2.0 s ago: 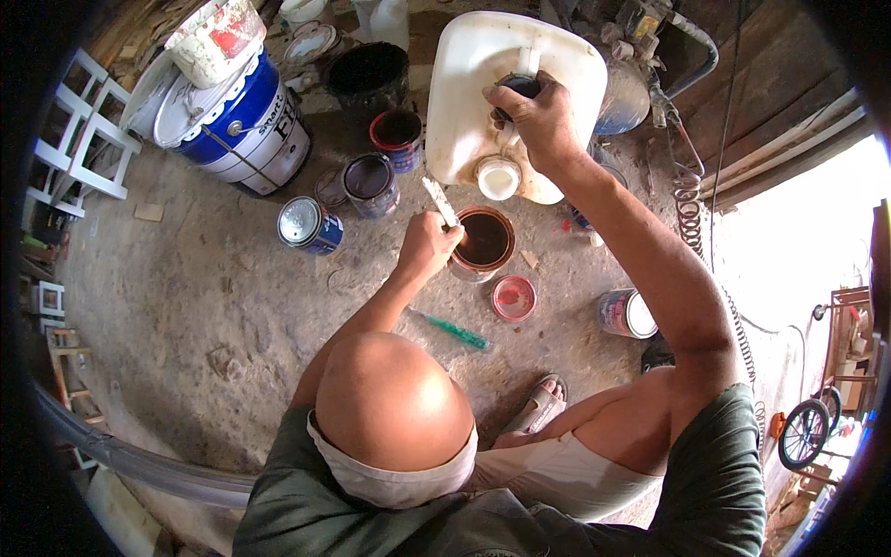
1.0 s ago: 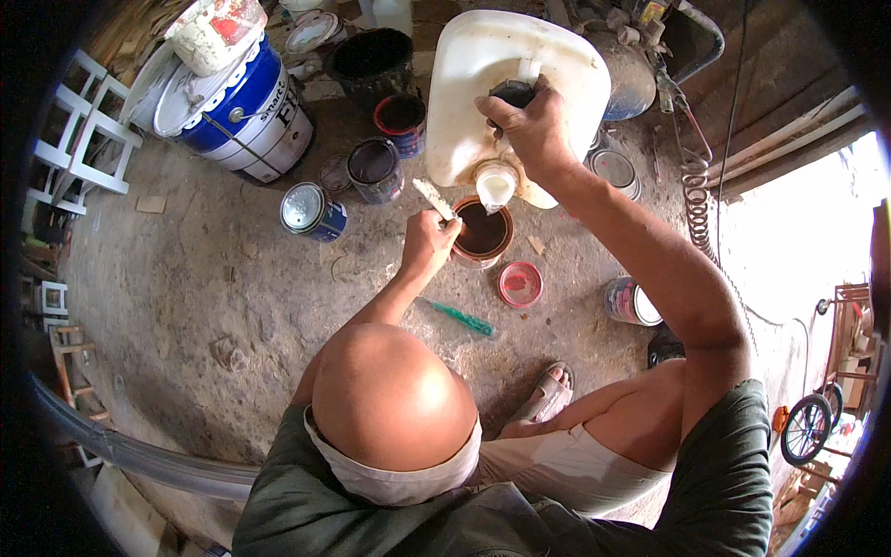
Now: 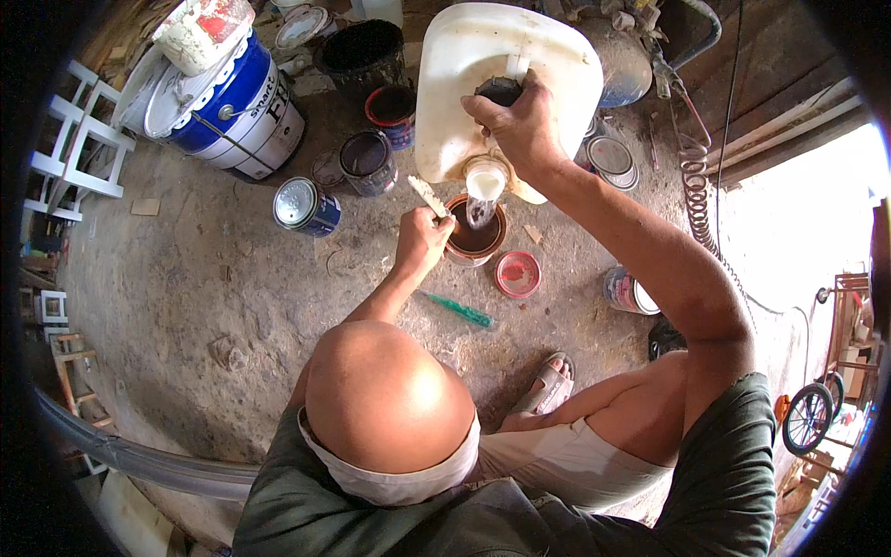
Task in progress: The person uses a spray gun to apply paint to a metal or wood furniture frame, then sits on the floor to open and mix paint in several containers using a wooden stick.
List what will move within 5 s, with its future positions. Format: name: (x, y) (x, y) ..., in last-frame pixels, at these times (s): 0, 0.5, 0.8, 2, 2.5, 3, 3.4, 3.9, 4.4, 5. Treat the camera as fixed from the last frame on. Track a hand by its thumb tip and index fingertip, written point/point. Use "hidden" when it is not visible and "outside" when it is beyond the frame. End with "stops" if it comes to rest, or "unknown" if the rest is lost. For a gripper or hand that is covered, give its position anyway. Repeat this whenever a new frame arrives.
large white plastic jerrycan: (505, 96) (502, 96) (503, 96) (502, 96) (503, 95) (508, 83) (504, 66) (520, 33) (506, 12) (492, 7)
black jerrycan cap: (498, 92) (495, 90) (494, 91) (495, 90) (495, 88) (501, 66) (490, 39) outside outside outside
wooden stirring stick: (432, 199) (428, 201) (428, 201) (429, 205) (431, 204) (432, 194) (431, 174) (426, 154) (430, 163) (424, 184)
left hand: (453, 218)/(449, 225) (451, 218)/(447, 227) (451, 220)/(447, 227) (453, 223)/(447, 230) (453, 221)/(447, 228) (455, 212)/(451, 219) (454, 191)/(450, 200) (444, 168)/(441, 179) (446, 175)/(442, 178) (455, 193)/(443, 189)
right hand: (465, 104)/(490, 88) (461, 103)/(484, 86) (461, 103)/(484, 86) (461, 104)/(487, 86) (461, 101)/(484, 85) (466, 75)/(480, 69) (468, 20)/(479, 36) outside outside outside

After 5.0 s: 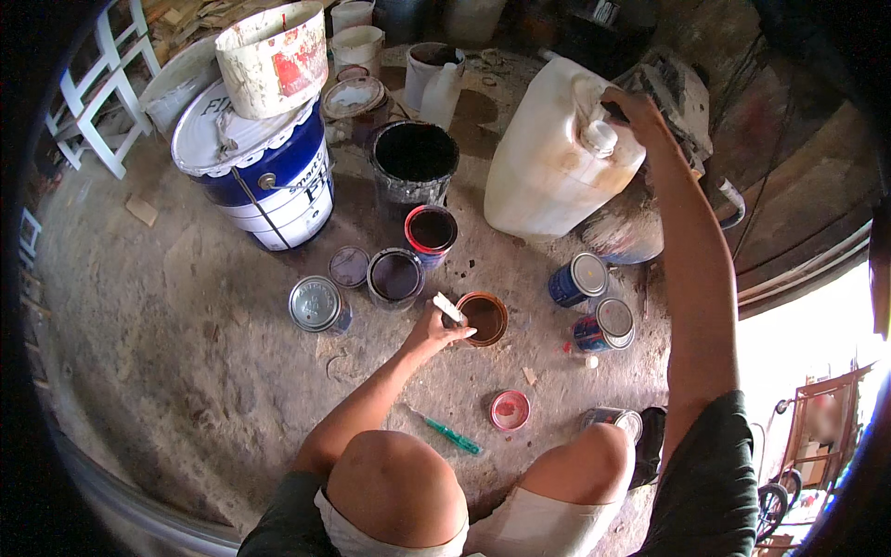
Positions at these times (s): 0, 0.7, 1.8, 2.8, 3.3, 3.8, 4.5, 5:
large white plastic jerrycan: (561, 149) (578, 156) (578, 156) (578, 156) (578, 156) (578, 156) hidden hidden
black jerrycan cap: (613, 107) (617, 130) (630, 133) (611, 137) (611, 137) (611, 137) hidden hidden
open can of brown paint: (480, 319) (487, 320) (499, 323) (528, 316) hidden hidden hidden hidden
wooden stirring stick: (451, 311) (461, 308) (472, 311) (453, 251) hidden hidden hidden hidden
left hand: (481, 331)/(469, 321) (481, 354)/(471, 314) (495, 349)/(481, 308) (607, 369)/(575, 223) unknown
right hand: (613, 97)/(609, 98) (608, 138)/(608, 118) (626, 134)/(629, 108) (662, 361)/(696, 299) unknown

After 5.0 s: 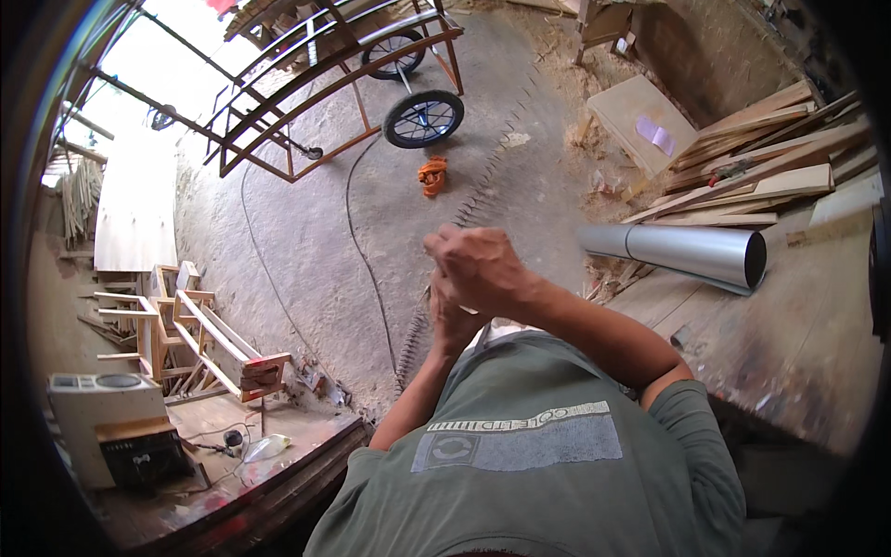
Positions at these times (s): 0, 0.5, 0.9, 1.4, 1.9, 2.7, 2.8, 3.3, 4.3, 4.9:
open can of brown paint: (473, 247) (506, 90) (519, 18) outside outside outside outside outside outside outside
wooden stirring stick: (445, 253) (521, 55) outside outside outside outside outside outside outside outside
left hand: (497, 296)/(455, 255) (525, 117)/(489, 80) (528, 41)/(504, 9) outside outside outside outside outside outside outside
right hand: (439, 269)/(439, 255) (522, 56)/(524, 53) outside outside outside outside outside outside outside outside

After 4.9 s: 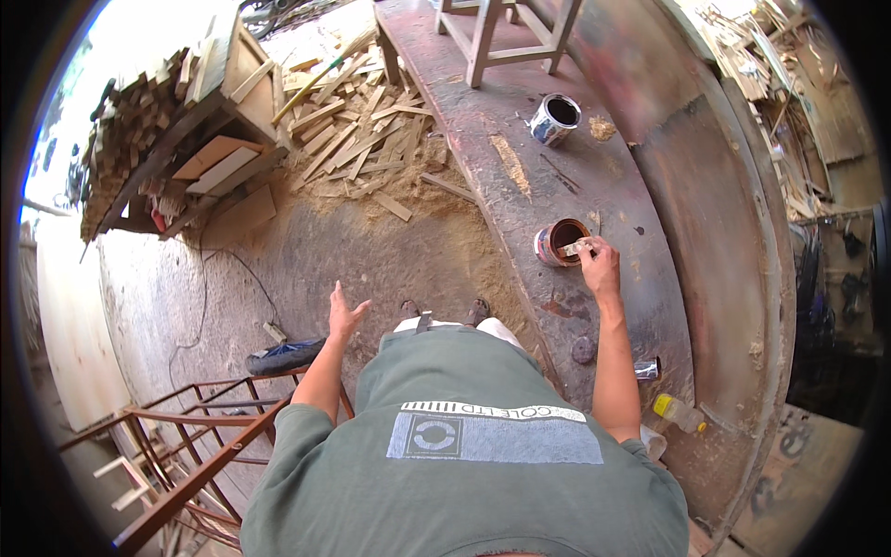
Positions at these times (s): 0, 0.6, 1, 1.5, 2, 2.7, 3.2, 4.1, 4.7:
wooden stirring stick: (575, 248) (583, 226) (585, 222) (588, 227) (599, 234) (579, 226) (588, 223) (592, 226) (587, 238)
left hand: (371, 304)/(337, 282) (369, 354)/(347, 362) (379, 374)/(362, 385) unknown
right hand: (583, 243)/(583, 238) (596, 225)/(600, 219) (596, 221)/(598, 219) (594, 228)/(599, 222) (601, 227)/(607, 219) (588, 221)/(594, 218) (594, 224)/(599, 220) (600, 226)/(605, 219) (596, 235)/(604, 233)

